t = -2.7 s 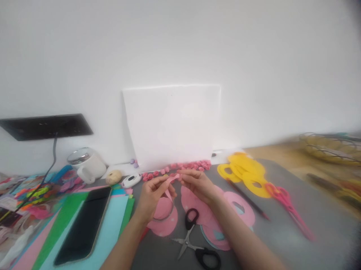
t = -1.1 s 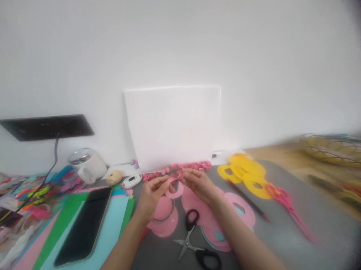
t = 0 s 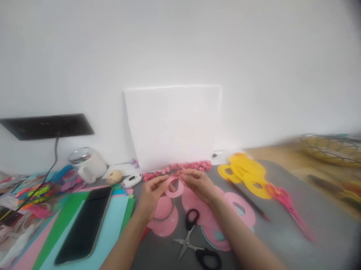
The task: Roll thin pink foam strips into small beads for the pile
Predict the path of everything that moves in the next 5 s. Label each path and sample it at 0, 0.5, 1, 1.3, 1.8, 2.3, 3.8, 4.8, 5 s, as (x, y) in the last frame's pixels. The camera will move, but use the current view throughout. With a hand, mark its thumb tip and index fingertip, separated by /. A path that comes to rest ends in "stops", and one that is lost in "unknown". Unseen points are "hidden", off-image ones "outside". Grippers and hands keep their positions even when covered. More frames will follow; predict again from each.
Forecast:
left hand: (171, 181)/(174, 181) (175, 183)/(179, 180) (173, 182)/(176, 177) (173, 183)/(177, 178) (176, 185)/(178, 182) (175, 183)/(178, 181) (176, 186)/(176, 183) (177, 188)/(176, 181) (175, 185)/(173, 178)
right hand: (184, 177)/(182, 173) (183, 178)/(182, 177) (183, 178)/(180, 173) (183, 179)/(181, 176) (180, 181)/(183, 182) (181, 179)/(182, 179) (179, 183)/(181, 183) (179, 182)/(178, 181) (180, 179)/(177, 178)

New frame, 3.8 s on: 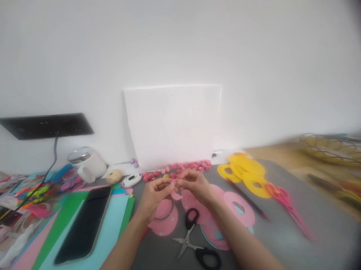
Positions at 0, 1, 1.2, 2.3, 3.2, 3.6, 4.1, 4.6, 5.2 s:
right hand: (178, 183)/(181, 183) (179, 181)/(178, 181) (180, 179)/(176, 178) (178, 179)/(176, 191) (177, 185)/(176, 185) (176, 182)/(175, 183) (175, 183)/(173, 183) (176, 183)/(173, 184) (177, 183)/(175, 188)

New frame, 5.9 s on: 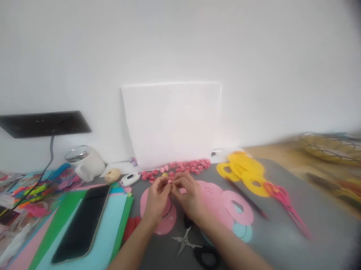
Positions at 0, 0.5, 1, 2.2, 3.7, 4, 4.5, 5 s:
thin pink foam strip: (170, 181) (170, 181) (173, 180) (170, 181) (170, 180) (163, 175) (162, 178) (149, 176)
thin roll of tape: (161, 205) (161, 205) (161, 205) (161, 205) (161, 205) (161, 205) (160, 200) (156, 193)
left hand: (172, 182)/(172, 179) (173, 182)/(172, 180) (177, 183)/(174, 177) (171, 185)/(172, 178) (170, 183)/(174, 178) (164, 178)/(164, 172) (162, 181)/(167, 175) (152, 175)/(152, 170)
right hand: (174, 183)/(172, 189) (175, 183)/(173, 188) (176, 181)/(176, 185) (176, 185)/(172, 188) (174, 184)/(173, 188) (177, 189)/(169, 188) (176, 198)/(169, 202) (169, 193)/(160, 186)

